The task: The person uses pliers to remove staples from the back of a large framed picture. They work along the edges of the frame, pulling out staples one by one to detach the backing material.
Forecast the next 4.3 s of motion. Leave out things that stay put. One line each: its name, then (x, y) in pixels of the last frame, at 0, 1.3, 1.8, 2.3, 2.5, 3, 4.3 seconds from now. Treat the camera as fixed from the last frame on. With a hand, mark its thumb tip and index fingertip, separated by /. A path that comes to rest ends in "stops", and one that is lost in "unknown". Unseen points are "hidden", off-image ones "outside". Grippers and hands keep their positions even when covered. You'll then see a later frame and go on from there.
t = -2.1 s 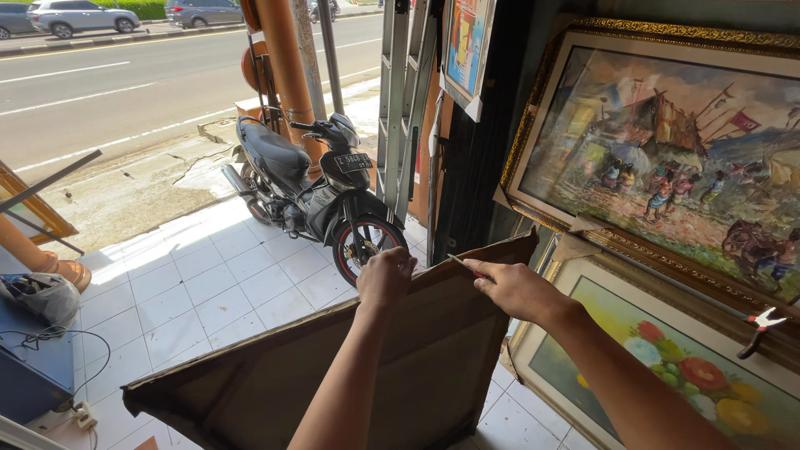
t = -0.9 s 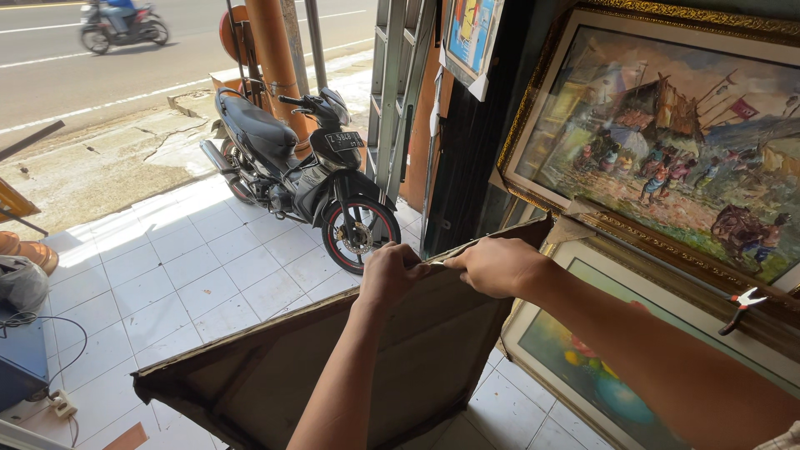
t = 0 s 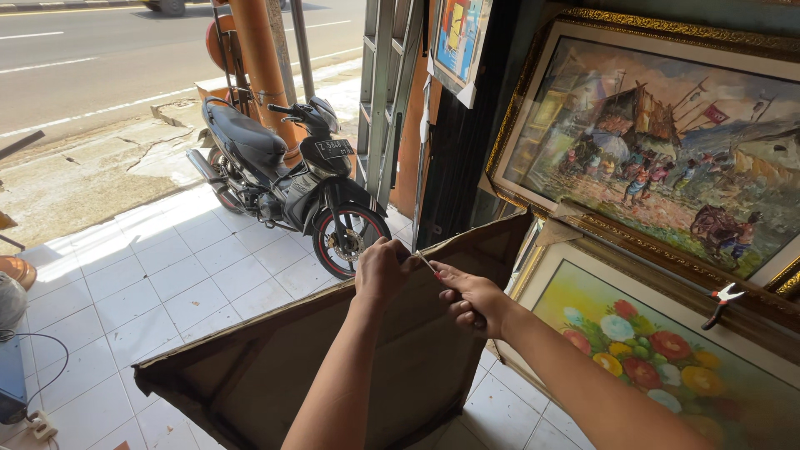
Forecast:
thin screwdriver: (439, 275) (412, 267) (421, 266) (410, 268) (413, 264) (420, 269) (383, 273)
left hand: (415, 261)/(406, 258) (399, 266)/(388, 262) (403, 269)/(389, 263) (393, 264)/(383, 260) (393, 263)/(383, 259) (383, 267)/(368, 263) (367, 268)/(353, 240)
right hand: (443, 272)/(434, 265) (421, 278)/(411, 276) (431, 276)/(419, 269) (417, 282)/(407, 273) (420, 282)/(410, 265) (419, 276)/(407, 261) (386, 283)/(382, 270)

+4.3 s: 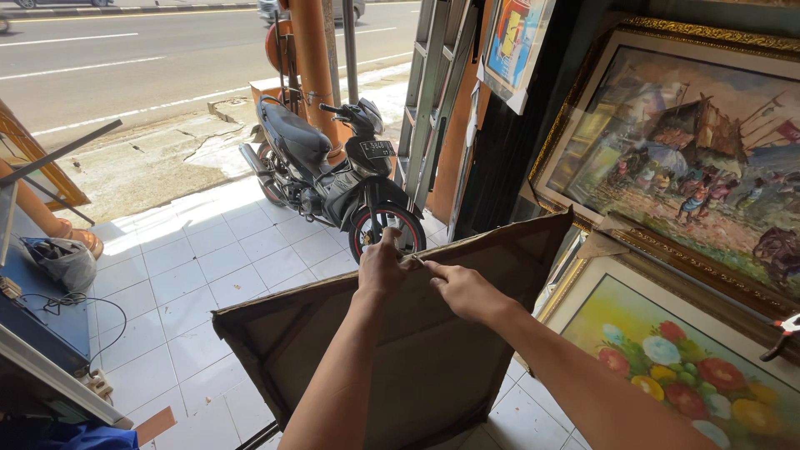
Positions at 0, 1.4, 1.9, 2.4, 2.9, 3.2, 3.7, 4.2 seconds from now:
large canvas on wooden frame: (406, 347) (394, 364) (384, 360) (381, 360) (369, 357) (365, 355) stops
thin screwdriver: (431, 267) (406, 276) (397, 283) (403, 295) (367, 283) (373, 280) (372, 277) (362, 277)
left hand: (413, 262)/(400, 235) (379, 280)/(378, 276) (381, 275)/(376, 273) (382, 273)/(375, 272) (350, 281)/(351, 286) (351, 283)/(349, 290) (349, 277)/(347, 287) (347, 274)/(343, 283)
right hand: (435, 277)/(429, 264) (411, 288)/(417, 293) (406, 302)/(401, 284) (397, 290)/(403, 283) (374, 294)/(372, 280) (378, 289)/(377, 282) (378, 282)/(378, 279) (365, 294)/(368, 276)

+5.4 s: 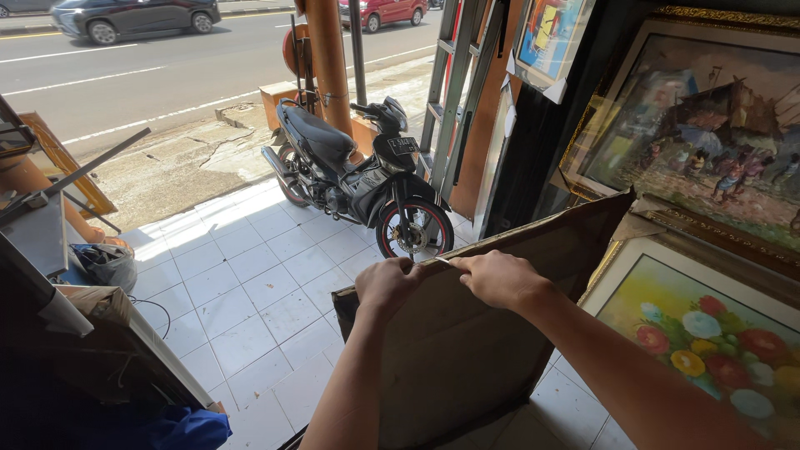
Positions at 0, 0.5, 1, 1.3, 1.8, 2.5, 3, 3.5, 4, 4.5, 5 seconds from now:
large canvas on wooden frame: (460, 335) (458, 331) (457, 328) (456, 328) (471, 335) (471, 348) (468, 347) (467, 349) (467, 340) (472, 348) (476, 348)
thin screwdriver: (452, 264) (449, 262) (446, 259) (437, 259) (450, 259) (428, 276) (423, 274) (422, 272) (418, 276) (400, 285) (396, 284)
left hand: (421, 264)/(418, 269) (420, 266)/(417, 267) (419, 263)/(416, 265) (415, 259)/(413, 264) (421, 263)/(416, 266) (402, 272)/(401, 273) (401, 274)/(397, 273) (397, 271)/(396, 271) (350, 264)/(355, 270) (362, 284)/(361, 277) (363, 289)/(364, 283)
right hand: (462, 273)/(453, 266) (456, 266)/(450, 265) (456, 263)/(450, 264) (447, 275)/(438, 266) (450, 261)/(447, 249) (440, 288)/(427, 276) (436, 285)/(424, 278) (424, 271)/(420, 264) (418, 286)/(409, 267) (408, 293)/(397, 286) (414, 299)/(401, 298)

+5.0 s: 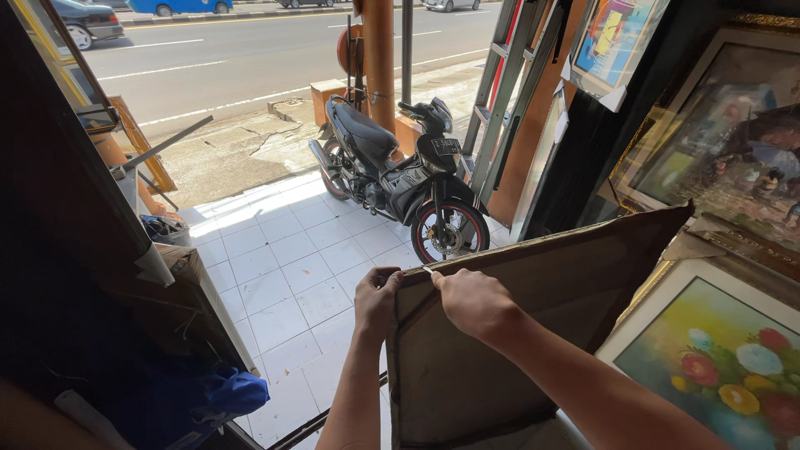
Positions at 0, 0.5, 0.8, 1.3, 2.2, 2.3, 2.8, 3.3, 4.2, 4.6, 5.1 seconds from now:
large canvas on wooden frame: (506, 340) (500, 336) (492, 334) (493, 333) (492, 332) (493, 331) (502, 333) (500, 336) (498, 328) (499, 330) (511, 332)
thin screwdriver: (432, 271) (436, 265) (426, 269) (411, 280) (472, 237) (473, 241) (421, 268) (396, 285) (388, 281) (392, 285) (440, 303)
left hand: (401, 273)/(401, 268) (398, 270)/(396, 264) (393, 273)/(393, 263) (391, 272)/(383, 272) (392, 280)/(381, 267) (388, 282)/(385, 272) (378, 267)/(379, 273) (380, 279)/(374, 278) (377, 274)/(375, 274) (377, 275)/(376, 275) (387, 274)/(395, 267)
right hand: (449, 286)/(436, 285) (438, 278)/(432, 260) (433, 280)/(422, 267) (423, 291)/(409, 281) (469, 241)/(473, 228) (465, 246)/(468, 235) (419, 279)/(412, 258) (410, 297)/(396, 288) (399, 298)/(390, 287) (398, 287)/(390, 277) (442, 307)/(432, 321)

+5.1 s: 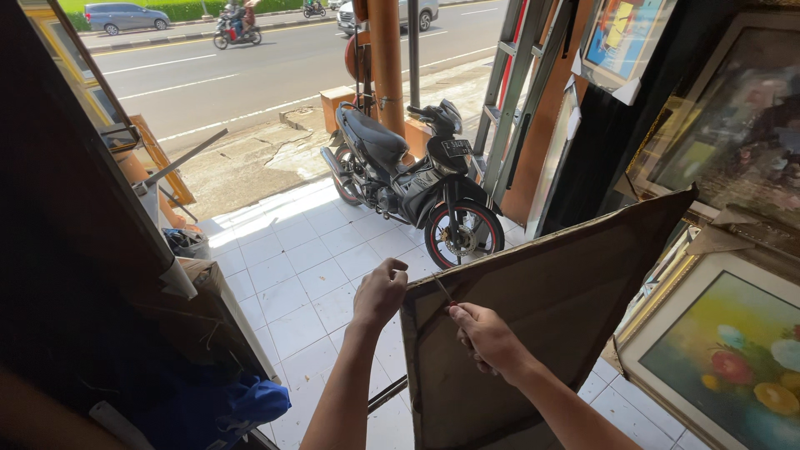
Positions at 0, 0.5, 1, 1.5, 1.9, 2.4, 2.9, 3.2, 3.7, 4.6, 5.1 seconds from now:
large canvas on wooden frame: (525, 331) (550, 317) (570, 297) (616, 259) (669, 233) (730, 234) (680, 240) (698, 241) (735, 252) (715, 264) (710, 260)
thin screwdriver: (451, 304) (647, 262) (746, 259) outside outside outside outside outside outside outside outside
left hand: (398, 276)/(407, 269) (569, 250)/(526, 252) (588, 227)/(583, 228) (630, 209)/(617, 204) (709, 196)/(670, 191) (761, 190)/(720, 184) (690, 183)/(663, 179) (707, 183)/(676, 185) (772, 208)/(742, 194) outside outside
right hand: (454, 307)/(445, 322) (649, 266)/(630, 268) (748, 265)/(728, 268) outside outside outside outside outside outside outside outside

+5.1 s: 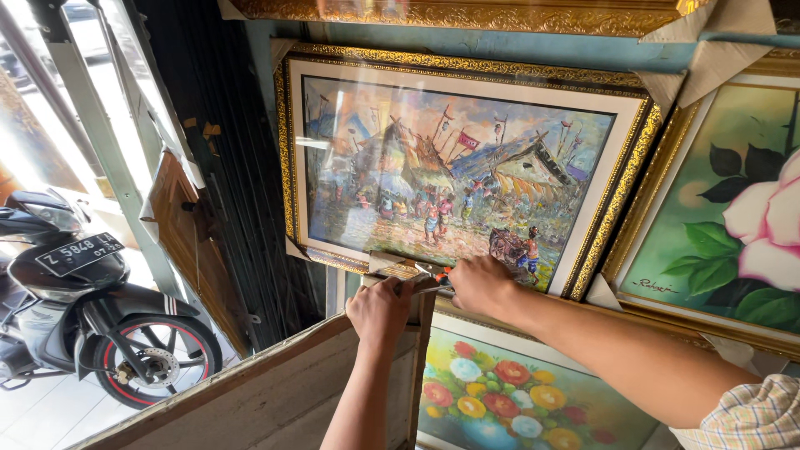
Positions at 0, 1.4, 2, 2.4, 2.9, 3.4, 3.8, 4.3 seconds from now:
large canvas on wooden frame: (306, 402) (269, 422) (270, 428) (267, 427) (244, 439) outside outside outside
thin screwdriver: (438, 289) (470, 303) (422, 293) (474, 300) (409, 298) (391, 316) (428, 327) (385, 331)
red and black pliers: (441, 276) (430, 282) (420, 281) (430, 284) (408, 286) (383, 305) (399, 308) (373, 321)
left hand: (406, 287)/(400, 290) (384, 305)/(380, 295) (386, 306)/(381, 295) (382, 306)/(376, 292) (360, 317)/(361, 315) (358, 321)/(350, 317) (342, 336)/(337, 337) (344, 351)/(347, 350)
right hand: (460, 303)/(472, 290) (421, 289)/(427, 300) (442, 290)/(448, 286) (428, 285)/(434, 291) (420, 315)/(434, 311) (404, 325)/(416, 317) (400, 319)/(414, 324) (399, 328)/(408, 332)

